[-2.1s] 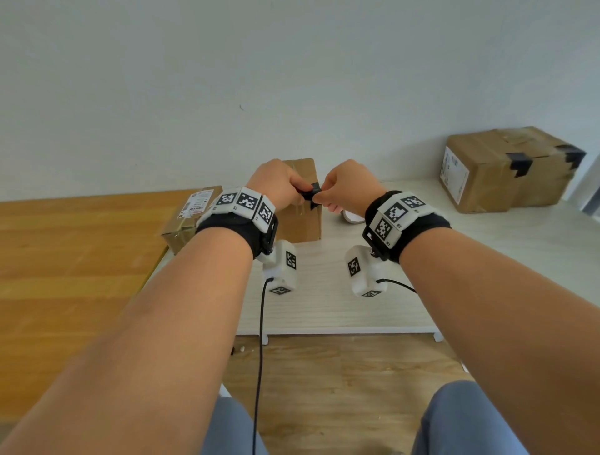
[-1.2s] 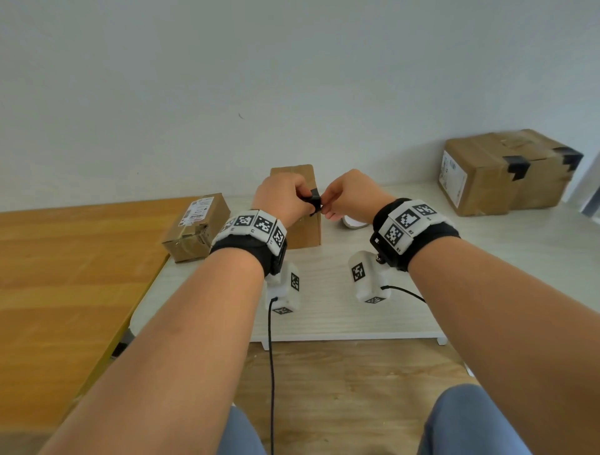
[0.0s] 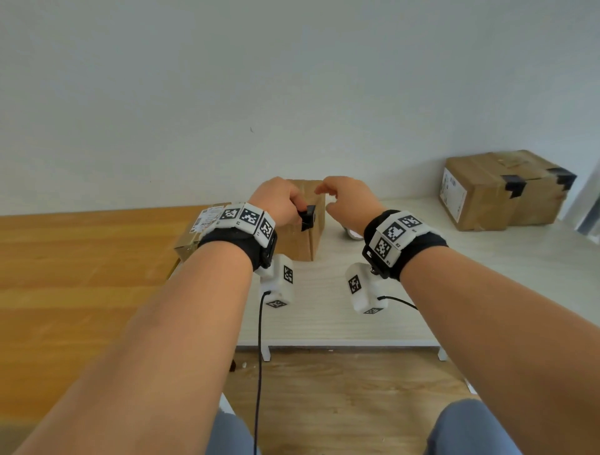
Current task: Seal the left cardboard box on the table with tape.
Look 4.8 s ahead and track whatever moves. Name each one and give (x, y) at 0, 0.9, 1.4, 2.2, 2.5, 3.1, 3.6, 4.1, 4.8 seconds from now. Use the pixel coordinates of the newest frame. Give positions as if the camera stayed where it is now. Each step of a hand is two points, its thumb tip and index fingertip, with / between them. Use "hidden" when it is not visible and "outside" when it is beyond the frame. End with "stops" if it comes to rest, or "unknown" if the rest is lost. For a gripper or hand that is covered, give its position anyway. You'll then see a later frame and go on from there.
medium cardboard box with black tape: (302, 223) (285, 224) (287, 223) (301, 219) (306, 218) (302, 216) (325, 161) (425, 163) (431, 196)
left hand: (297, 216)/(307, 208) (273, 206)/(258, 220) (253, 205)/(253, 216) (293, 213)/(287, 208) (303, 212)/(295, 205) (292, 199)/(277, 211) (318, 140)/(304, 148) (417, 155)/(404, 167) (429, 182)/(413, 194)
right hand: (338, 201)/(317, 192) (280, 211)/(287, 215) (302, 211)/(280, 209) (324, 202)/(319, 190) (329, 213)/(321, 211) (323, 213)/(319, 215) (355, 159)/(343, 157) (464, 160)/(451, 161) (469, 185)/(461, 184)

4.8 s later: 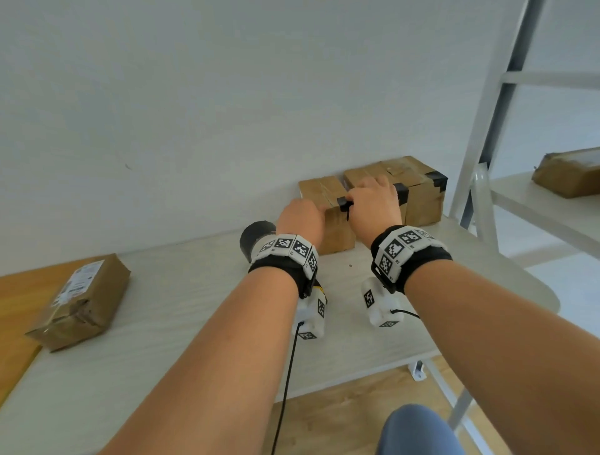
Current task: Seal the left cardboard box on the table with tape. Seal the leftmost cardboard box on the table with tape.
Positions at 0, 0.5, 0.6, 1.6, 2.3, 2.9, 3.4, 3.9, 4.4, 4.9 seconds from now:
small cardboard box with white label on top: (81, 301) (81, 301) (81, 301) (81, 301) (144, 286) (172, 279) (172, 281) (162, 283) (167, 281) (170, 276)
left hand: (321, 202)/(311, 215) (307, 204)/(299, 205) (291, 208)/(283, 201) (41, 312)/(49, 313) (120, 289)/(129, 293) (152, 281)/(168, 273) (155, 279)/(172, 278) (164, 284)/(177, 285) (169, 276)/(180, 270) (160, 277)/(175, 273)
right hand: (358, 201)/(352, 200) (345, 199)/(340, 189) (332, 198)/(325, 185) (122, 295)/(126, 270) (171, 286)/(168, 290) (170, 273)/(191, 286) (186, 284)/(195, 290) (172, 287)/(192, 294) (190, 280)/(196, 288) (209, 248)/(208, 248)

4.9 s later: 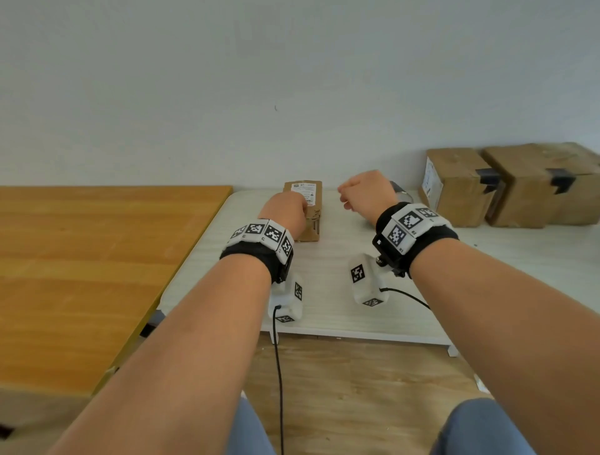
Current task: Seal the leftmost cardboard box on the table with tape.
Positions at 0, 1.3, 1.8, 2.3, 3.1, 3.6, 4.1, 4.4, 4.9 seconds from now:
small cardboard box with white label on top: (306, 210) (307, 202) (295, 194) stops
roll of black tape: (401, 194) (381, 212) (356, 193) (354, 195) (354, 204) (361, 213) (362, 215) (363, 208) (360, 214)
left hand: (296, 209)/(305, 210) (310, 220)/(311, 207) (332, 189)/(327, 195) (331, 181)/(331, 197) (323, 182)/(326, 187) (325, 192)/(332, 206) (327, 195)/(332, 206) (333, 189)/(334, 193) (332, 189)/(331, 202)
right hand: (344, 193)/(338, 194) (385, 190)/(380, 197) (367, 186)/(364, 183) (367, 195)/(360, 189) (364, 199)/(356, 193) (357, 199)/(353, 199) (359, 198)/(357, 202) (361, 195)/(358, 200) (356, 193)/(360, 201)

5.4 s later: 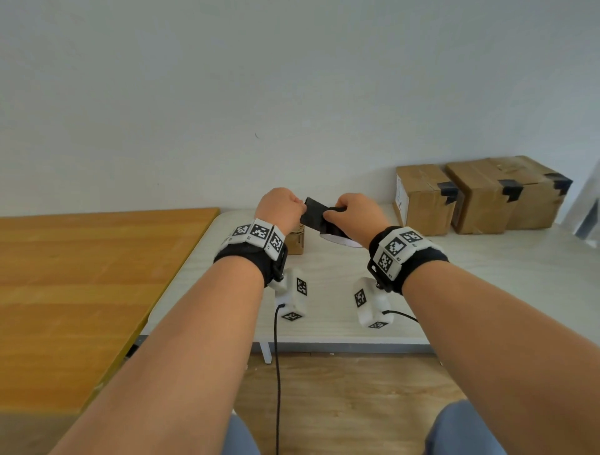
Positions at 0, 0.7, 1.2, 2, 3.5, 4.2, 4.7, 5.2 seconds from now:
small cardboard box with white label on top: (295, 238) (295, 238) (284, 223) (285, 222) (278, 226) (278, 225) (282, 226) (284, 227)
roll of black tape: (337, 226) (326, 229) (321, 234) (321, 237) (317, 237) (319, 233) (313, 234) (314, 236)
left hand: (301, 205)/(299, 218) (288, 216)/(283, 221) (289, 221)/(278, 221) (287, 221)/(280, 222) (287, 225)/(292, 221) (281, 229)/(290, 233) (282, 225)/(288, 228) (280, 228)/(291, 228)
right hand: (328, 210)/(336, 217) (311, 213)/(320, 216) (310, 216)/(316, 219) (311, 217)/(318, 220) (309, 218)/(318, 219) (308, 225)/(319, 227) (308, 224)/(314, 227) (301, 228)/(312, 230)

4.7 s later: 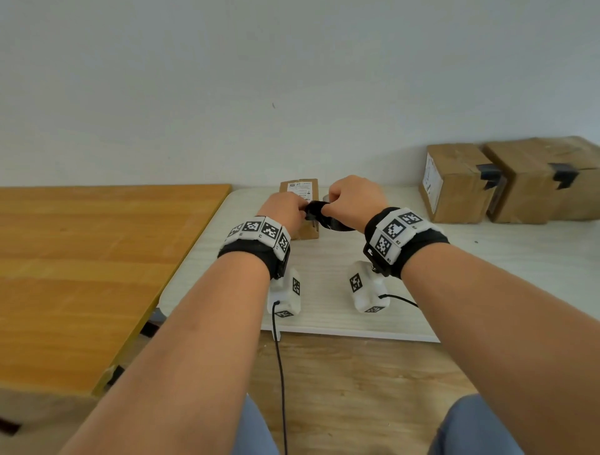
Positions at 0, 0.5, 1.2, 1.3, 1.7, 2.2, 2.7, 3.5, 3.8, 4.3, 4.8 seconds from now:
small cardboard box with white label on top: (302, 208) (303, 209) (303, 209) (295, 210) (291, 221) (305, 224) (305, 224) (305, 224) (305, 224) (305, 224) (295, 224)
roll of black tape: (335, 218) (336, 220) (365, 210) (360, 213) (357, 212) (355, 208) (360, 209) (342, 213) (340, 217) stops
left hand: (301, 207)/(306, 209) (298, 209)/(310, 210) (299, 207)/(307, 206) (299, 210)/(294, 209) (290, 211)/(298, 215) (318, 190)/(311, 205) (315, 179)/(312, 187) (298, 194)/(294, 196) (299, 194)/(293, 195) (296, 200)/(293, 200) (300, 200)/(294, 193)
right hand: (330, 206)/(336, 211) (322, 211)/(335, 214) (358, 194)/(372, 198) (357, 195)/(372, 202) (355, 194)/(357, 204) (351, 186)/(351, 195) (347, 188)/(353, 199) (332, 195)/(345, 195) (330, 200)/(344, 200) stops

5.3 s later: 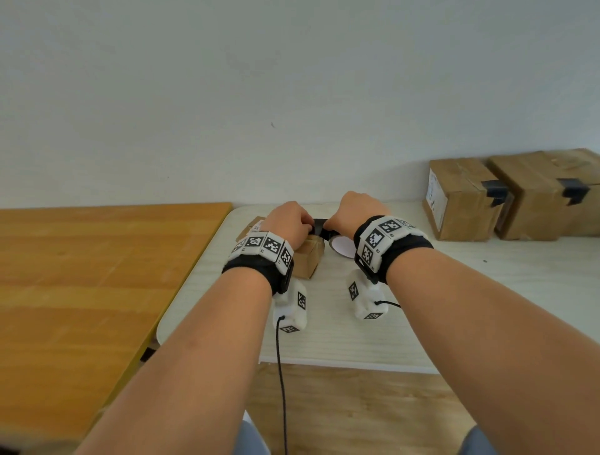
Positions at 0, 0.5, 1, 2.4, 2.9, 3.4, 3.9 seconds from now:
small cardboard box with white label on top: (292, 248) (288, 246) (285, 248) (279, 256) (288, 260) (291, 262) (288, 257)
roll of black tape: (341, 241) (347, 243) (343, 242) (353, 234) (359, 230) stops
black and yellow utility knife: hidden hidden hidden hidden hidden (424, 260) (379, 208)
left hand: (308, 221)/(314, 222) (309, 221)/(313, 221) (307, 224)/(309, 229) (306, 226)/(305, 234) (319, 230)/(319, 237) (320, 230)/(316, 234) (312, 225)/(309, 232)
right hand: (333, 223)/(345, 222) (321, 222)/(348, 222) (335, 225)/(345, 223) (336, 212)/(349, 209) (386, 205)/(386, 211) (410, 264)/(429, 251) (371, 205)/(374, 213)

